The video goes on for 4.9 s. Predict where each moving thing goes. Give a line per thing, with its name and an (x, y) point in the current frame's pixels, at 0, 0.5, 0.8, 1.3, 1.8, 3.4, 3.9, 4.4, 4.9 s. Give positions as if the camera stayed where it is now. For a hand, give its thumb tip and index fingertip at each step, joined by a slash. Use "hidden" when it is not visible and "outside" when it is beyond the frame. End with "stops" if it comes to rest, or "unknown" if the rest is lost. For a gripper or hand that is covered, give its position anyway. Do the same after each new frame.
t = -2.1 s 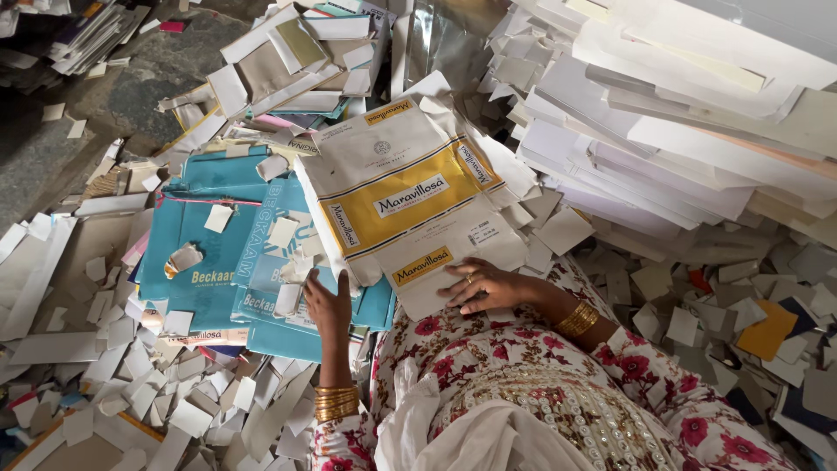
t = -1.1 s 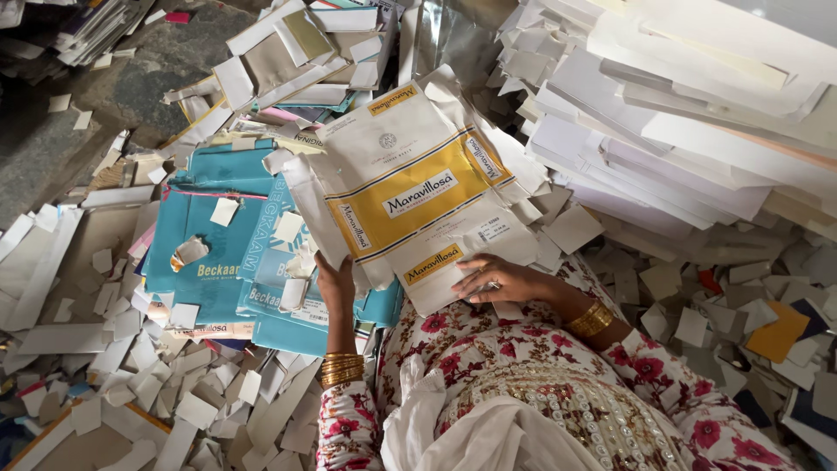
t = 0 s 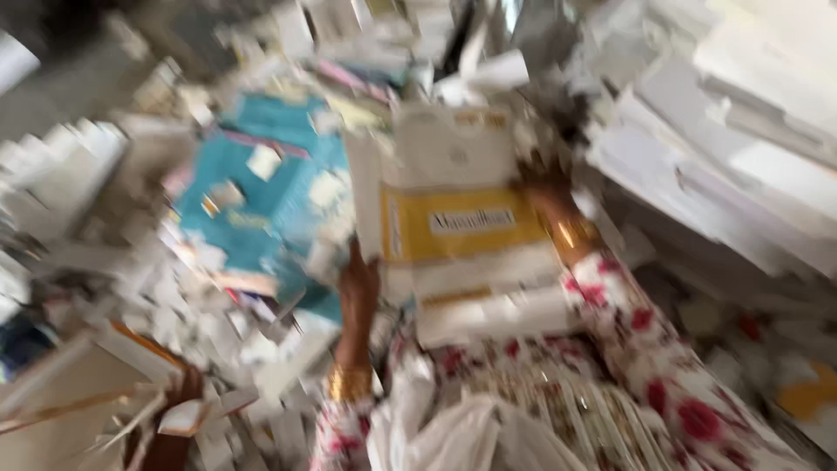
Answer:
white and yellow Maravillosa flattened box: (464, 221) (463, 215) (465, 214) (469, 203) (441, 138) hidden hidden hidden hidden
teal Beckaam flattened box with grey inside: (311, 216) (311, 216) (311, 216) (311, 216) (311, 216) (311, 216) (311, 216) (370, 188) (368, 193)
left hand: (375, 261)/(351, 239) (372, 254)/(349, 233) (374, 252)/(348, 230) (384, 259)/(354, 230) (376, 242)/(347, 217) (411, 247)/(395, 227) (410, 257)/(388, 236) (405, 244)/(379, 225) (405, 228)/(377, 215)
right hand: (508, 186)/(516, 157) (531, 176)/(538, 155) (530, 179)/(532, 167) (545, 177)/(546, 165) (544, 216)/(539, 209) outside outside (488, 229)/(489, 209) (489, 230)/(488, 212)

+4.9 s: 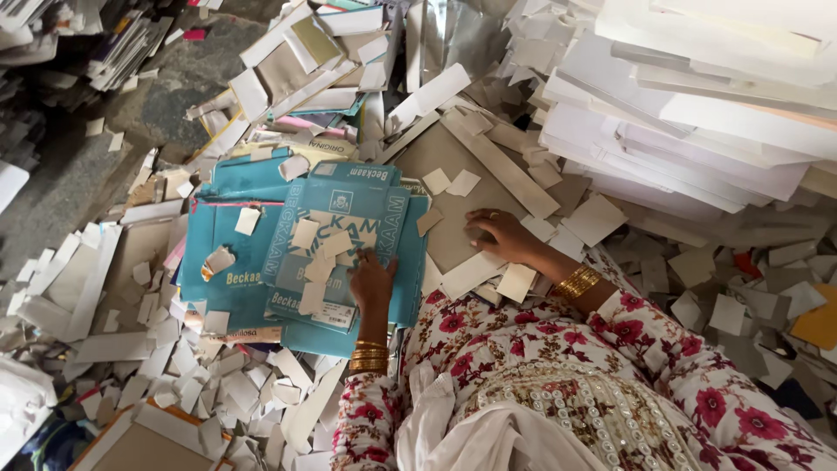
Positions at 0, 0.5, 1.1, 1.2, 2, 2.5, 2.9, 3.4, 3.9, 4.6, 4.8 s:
teal Beckaam flattened box with grey inside: (335, 243) (333, 242) (287, 169) (300, 162) (423, 205) (415, 208) (413, 215) (418, 210) (424, 210) stops
white cardboard flap piece: hidden hidden hidden hidden hidden (470, 247) (499, 238) (498, 243) (485, 252) (474, 242) (474, 241)
white cardboard flap piece: hidden hidden hidden hidden hidden (426, 265) (427, 264) (427, 262) (429, 260) (443, 265) (432, 274)
left hand: (395, 259)/(366, 253) (378, 252)/(373, 228) (274, 230)/(263, 227) (253, 236)/(251, 229) (465, 288)/(462, 265) (490, 321)/(464, 282) (489, 323)/(473, 277) (491, 317)/(474, 274) (492, 320)/(475, 276) (449, 282)/(422, 245) (443, 288)/(418, 257)
right hand: (473, 245)/(468, 229) (471, 245)/(466, 228) (478, 233)/(474, 217) (485, 220)/(477, 211) (509, 197)/(509, 215) (481, 253)/(473, 225) (501, 251)/(505, 236) (506, 261)/(505, 234) (485, 264)/(492, 248) (480, 226)/(469, 228) (479, 226)/(469, 227)

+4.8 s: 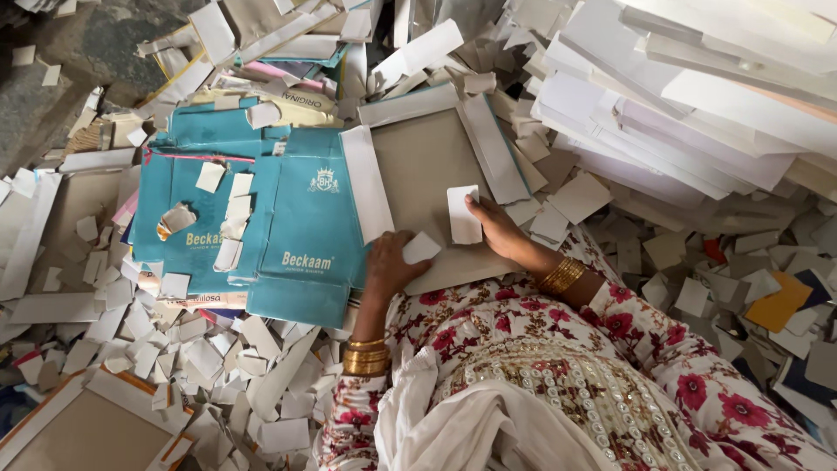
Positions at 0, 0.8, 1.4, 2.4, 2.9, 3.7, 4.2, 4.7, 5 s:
teal Beckaam flattened box with grey inside: (429, 177) (426, 182) (428, 180) (412, 186) (411, 184) (409, 179) (404, 188) (407, 193) (404, 182)
white cardboard flap piece: (464, 215) (462, 222) (445, 227) (412, 247) (411, 250) (408, 242) (422, 255) (290, 243) (290, 243)
white cardboard flap piece: (420, 247) (277, 264) stops
torn greyish cardboard tab: hidden hidden hidden (384, 258) (386, 260) (355, 288) (403, 235) (304, 264) (304, 264)
left hand: (431, 262)/(407, 229) (427, 264)/(405, 249) (383, 247)/(393, 242) (391, 268)/(370, 251) (396, 263)/(379, 258) (349, 278)/(337, 279) (424, 253)/(384, 231) (445, 264)/(418, 231) (491, 290)/(478, 241)
right hand: (471, 200)/(460, 200) (464, 207)/(455, 209) (440, 228)/(443, 210) (403, 247)/(402, 229) (404, 246)/(407, 231) (408, 236)/(411, 234) (421, 224)/(414, 234) (477, 229)/(489, 202) (486, 213)/(487, 198)

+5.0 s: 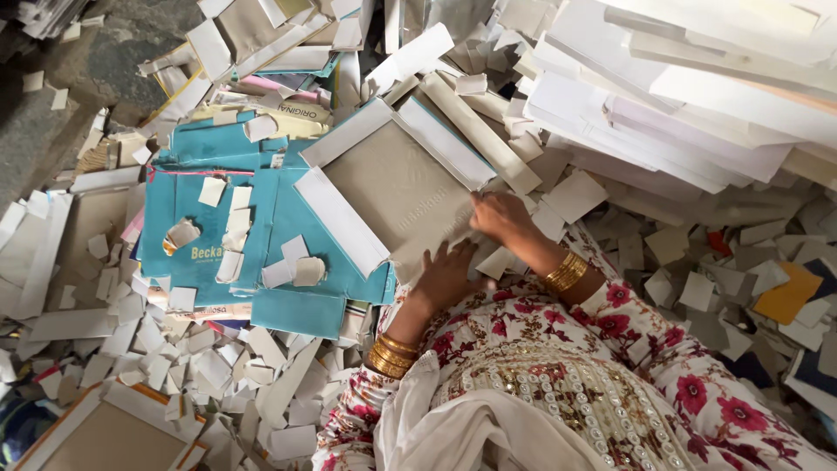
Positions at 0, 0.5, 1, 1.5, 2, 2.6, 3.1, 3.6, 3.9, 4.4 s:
teal Beckaam flattened box with grey inside: (396, 190) (393, 200) (392, 197) (391, 189) (393, 185) (394, 186) (406, 186) (410, 194) (424, 206) (366, 212)
left hand: (491, 289)/(475, 242) (498, 241)/(480, 203) (500, 234)/(477, 197) (499, 238)/(477, 194) (498, 245)/(474, 196) (497, 249)/(477, 204) (507, 246)/(492, 203) (509, 255)/(492, 230) (319, 283)/(347, 276) (488, 236)/(438, 208)
right hand: (482, 213)/(481, 198) (490, 193)/(488, 188) (490, 194)/(482, 190) (495, 200)/(490, 194) (493, 201)/(497, 199) (515, 215)/(517, 195) (541, 189)/(540, 184) (602, 200)/(619, 183) (597, 191)/(606, 200) (516, 235)/(520, 231)

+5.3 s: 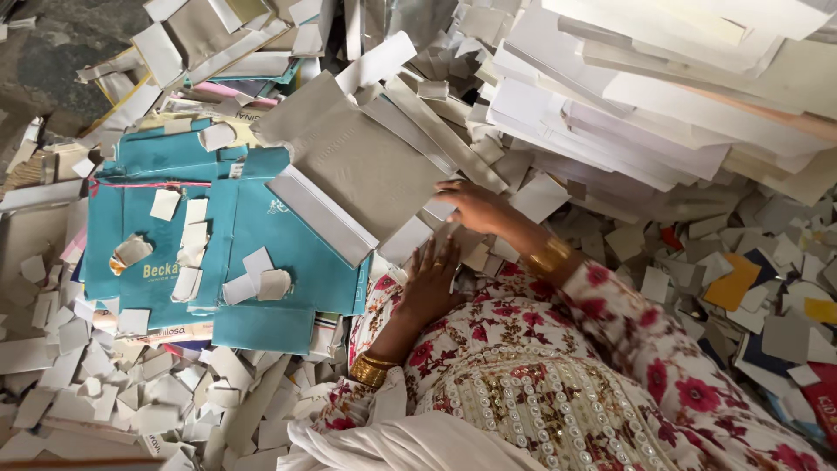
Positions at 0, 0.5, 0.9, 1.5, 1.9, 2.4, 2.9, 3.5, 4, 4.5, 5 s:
teal Beckaam flattened box with grey inside: (369, 177) (362, 174) (357, 175) (361, 186) (375, 168) (390, 180) (381, 183) (376, 184) (379, 178) (367, 179) (376, 184)
left hand: (472, 297)/(456, 243) (469, 297)/(459, 245) (477, 292)/(457, 244) (472, 303)/(457, 246) (420, 280)/(443, 254) (453, 275)/(438, 275) (479, 257)/(458, 200) (474, 264)/(468, 191) (475, 259)/(467, 188) (475, 256)/(459, 189) (475, 260)/(461, 227)
right hand: (445, 208)/(436, 193) (445, 186)/(437, 175) (419, 251)/(402, 227) (449, 200)/(459, 179) (461, 197)/(472, 185) (456, 225)/(468, 205) (502, 196)/(494, 172) (482, 201)/(478, 194) (496, 199)/(496, 195) (531, 208)/(541, 211) (579, 188)/(582, 170)

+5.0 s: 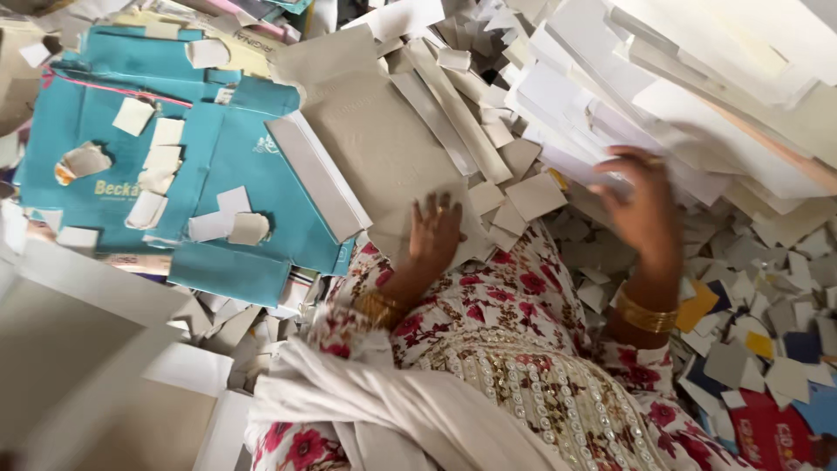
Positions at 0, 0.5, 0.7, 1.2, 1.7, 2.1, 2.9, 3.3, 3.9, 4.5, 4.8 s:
teal Beckaam flattened box with grey inside: (375, 144) (376, 140) (375, 143) (373, 140) (379, 148) (371, 134) (381, 123) (383, 119) (380, 119) (385, 125) (382, 135)
black mobile phone: hidden hidden hidden hidden hidden hidden (579, 278) (574, 247) (604, 262) (474, 253) (472, 260)
left hand: (463, 240)/(455, 205) (388, 257)/(365, 263) (399, 241)/(370, 247) (394, 238)/(371, 252) (387, 242)/(369, 262) (382, 233)/(358, 247) (381, 223)/(359, 238) (381, 223)/(357, 237) (384, 224)/(359, 243) (383, 231)/(361, 249) (389, 230)/(365, 247)
right hand: (591, 184)/(598, 167) (417, 248)/(394, 234) (408, 268)/(390, 215) (405, 263)/(387, 212) (408, 266)/(395, 213) (605, 231)/(601, 229) (664, 273)/(677, 252) (572, 255)/(582, 229) (589, 273)/(603, 234) (457, 246)/(450, 230) (466, 272)/(464, 252)

